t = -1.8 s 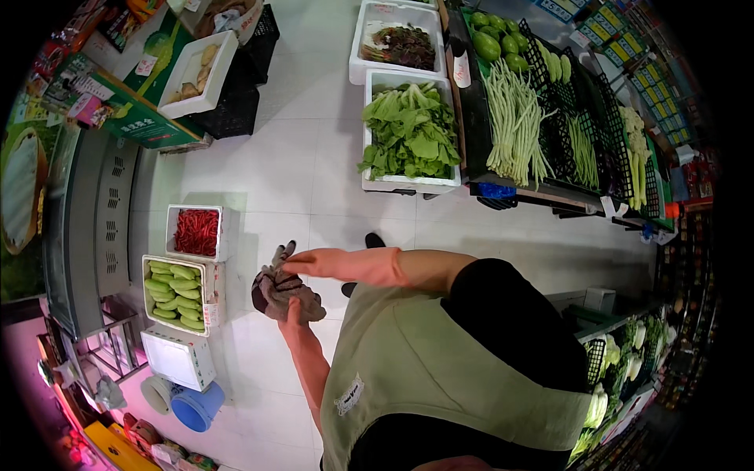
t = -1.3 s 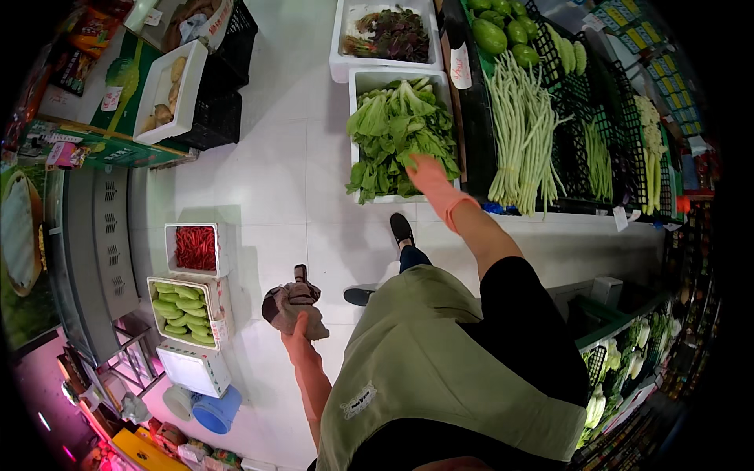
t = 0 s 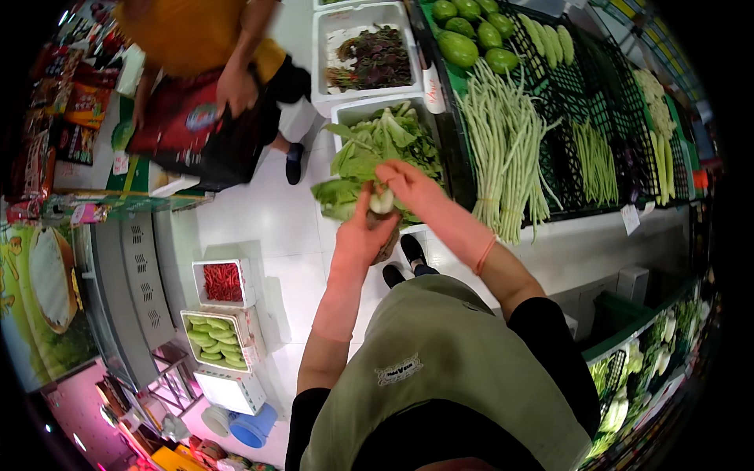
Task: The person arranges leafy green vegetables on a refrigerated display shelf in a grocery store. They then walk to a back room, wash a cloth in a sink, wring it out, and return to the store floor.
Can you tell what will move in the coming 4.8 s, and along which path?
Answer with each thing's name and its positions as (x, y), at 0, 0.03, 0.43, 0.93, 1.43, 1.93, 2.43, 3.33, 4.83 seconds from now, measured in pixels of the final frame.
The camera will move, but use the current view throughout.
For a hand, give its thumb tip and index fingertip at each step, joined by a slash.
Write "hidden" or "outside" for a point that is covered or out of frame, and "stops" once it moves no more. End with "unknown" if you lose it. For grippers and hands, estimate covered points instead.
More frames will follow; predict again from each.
brown cloth: (384, 239) (386, 240) (387, 244) (399, 207) (410, 217) (448, 244) (366, 321) (349, 373) (354, 305)
head of green lettuce: (363, 188) (366, 185) (356, 188) hidden hidden hidden (381, 182) stops
torn lettuce leaf: hidden hidden (444, 227) (541, 290) hidden hidden hidden hidden hidden
left hand: (396, 218)/(365, 184) (394, 219)/(363, 188) (382, 210)/(358, 192) (390, 182)/(363, 163) (406, 192)/(383, 179) (414, 232)/(381, 220) (315, 335)/(299, 324) (319, 401)/(315, 395) (328, 293)/(320, 288)
right hand: (385, 166)/(382, 165) (384, 176)/(381, 175) (455, 231)/(447, 236) (539, 291)/(533, 289) (543, 348)/(536, 347) (539, 274)/(535, 273) (505, 279)/(497, 270) (412, 187)/(420, 184) (484, 304)/(483, 307)

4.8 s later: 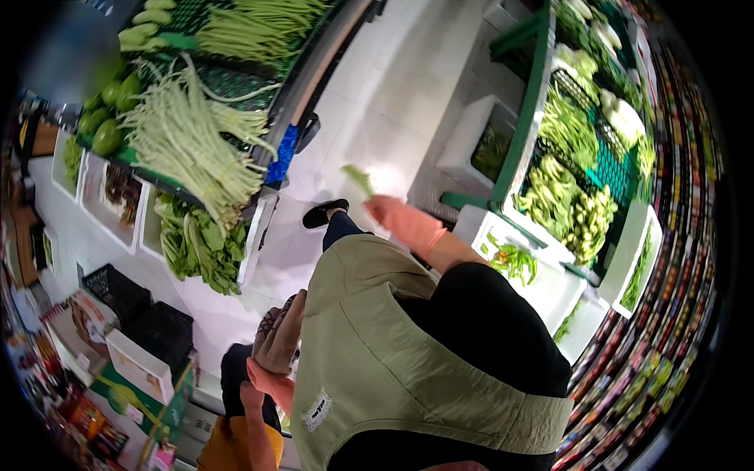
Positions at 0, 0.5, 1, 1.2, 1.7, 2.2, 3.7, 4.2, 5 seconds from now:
brown cloth: (280, 334) (266, 314) (293, 344) (301, 352) (288, 334) (274, 326) (264, 328) (280, 338) (288, 337)
head of green lettuce: (206, 241) (206, 241) (206, 241) (206, 241) (206, 241) (214, 256) (225, 259) stops
left hand: (251, 353)/(250, 351) (245, 351)/(247, 349) (282, 374)/(285, 371) (294, 383)/(301, 381) (283, 372)/(291, 372) (271, 366)/(277, 365) (265, 359)/(270, 357) (280, 367)/(285, 363) (290, 368)/(294, 365)
right hand: (370, 204)/(372, 207) (416, 170)/(413, 174) (199, 244)/(202, 228) (186, 209)/(182, 187) (198, 203)/(196, 195) (190, 250)/(181, 244) (155, 217)/(151, 217) (156, 221)/(159, 213) (180, 232)/(183, 222)

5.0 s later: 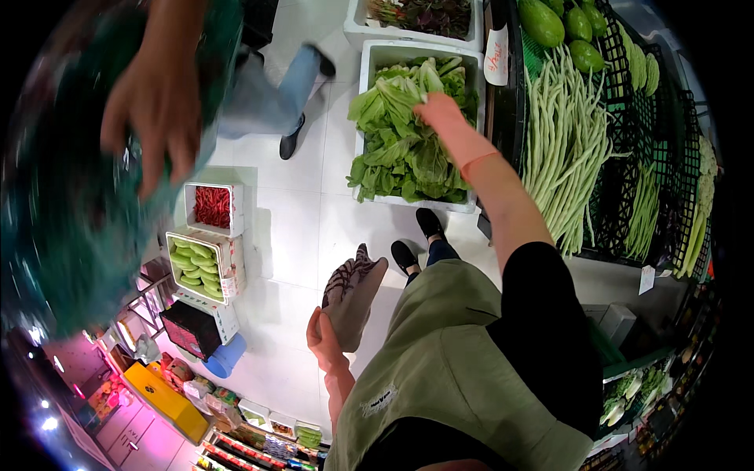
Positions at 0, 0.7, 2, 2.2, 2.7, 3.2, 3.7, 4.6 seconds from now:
brown cloth: (352, 297) (358, 293) (340, 267) (339, 277) (319, 310) (317, 382) (311, 408) (303, 424)
head of green lettuce: (438, 94) (465, 121) hidden hidden hidden hidden hidden hidden
left hand: (323, 317)/(320, 310) (325, 309)/(322, 302) (300, 271)/(291, 262) (295, 282)/(289, 274) (285, 327)/(284, 322) (302, 403)/(306, 399) (309, 424)/(314, 420) (311, 441)/(311, 438)
right hand: (416, 112)/(425, 110) (453, 83)/(449, 94) (502, 355)/(505, 353) (484, 313)/(485, 311) (428, 259)/(423, 244) (335, 271)/(334, 258) (283, 270)/(288, 258) (219, 377)/(221, 371)

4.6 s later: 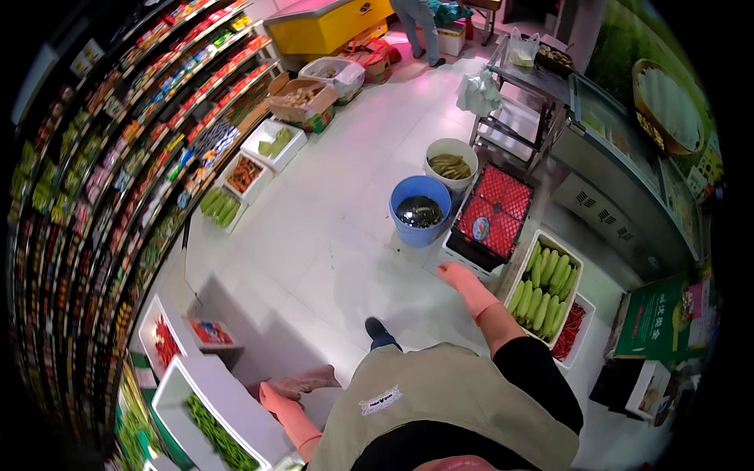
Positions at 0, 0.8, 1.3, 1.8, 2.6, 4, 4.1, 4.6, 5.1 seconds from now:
brown cloth: (304, 383) (269, 145) (319, 54) (390, 27) (469, 11) outside outside stops
left hand: (266, 381)/(269, 376) (243, 134)/(252, 136) (308, 42)/(312, 46) (385, 15)/(387, 20) (468, 2)/(469, 5) outside stops
right hand: (441, 271)/(443, 271) (444, 203)/(442, 210) (410, 107)/(413, 115) (440, 127)/(437, 128) (476, 21)/(477, 26) (541, 23)/(540, 26) (543, 24)/(543, 27) (537, 9)/(537, 12) (550, 28)/(550, 30)

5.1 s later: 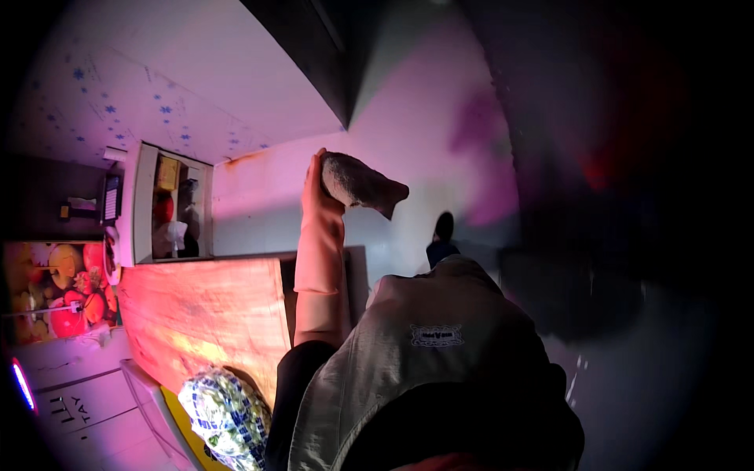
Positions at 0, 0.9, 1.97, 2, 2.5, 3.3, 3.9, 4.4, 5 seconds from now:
brown cloth: (360, 185) (348, 10) outside outside outside outside outside outside outside
left hand: (312, 163)/(326, 154) outside outside outside outside outside outside outside outside
right hand: (512, 315)/(510, 319) (498, 100)/(495, 105) outside outside outside outside outside outside outside

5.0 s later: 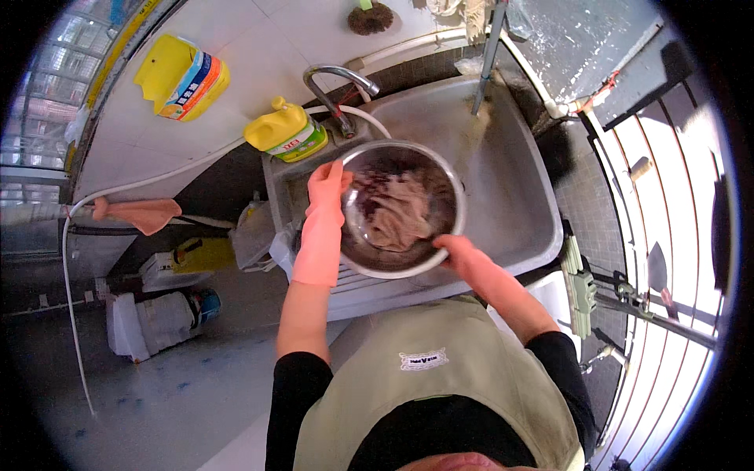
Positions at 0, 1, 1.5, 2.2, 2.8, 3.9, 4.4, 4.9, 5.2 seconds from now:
brown cloth: (395, 210) (395, 210) (453, 190) (438, 203) (447, 191) (444, 214) (435, 202) (442, 208) (434, 193)
steel bowl: (397, 208) (451, 188) stops
left hand: (339, 162)/(340, 166) (335, 133)/(342, 146) (336, 135)/(343, 147) (344, 134)/(348, 148) (433, 200)/(432, 204) (431, 200)/(438, 200) (416, 183)/(421, 196) (432, 192)/(434, 198) (428, 195)/(413, 206)
right hand: (434, 240)/(433, 240) (465, 238)/(462, 244) (470, 201)/(479, 179) (458, 194)/(464, 196) (470, 180)/(478, 175) (441, 185)/(443, 185) (433, 203)/(442, 190) (438, 186)/(441, 190) (456, 189)/(463, 163)

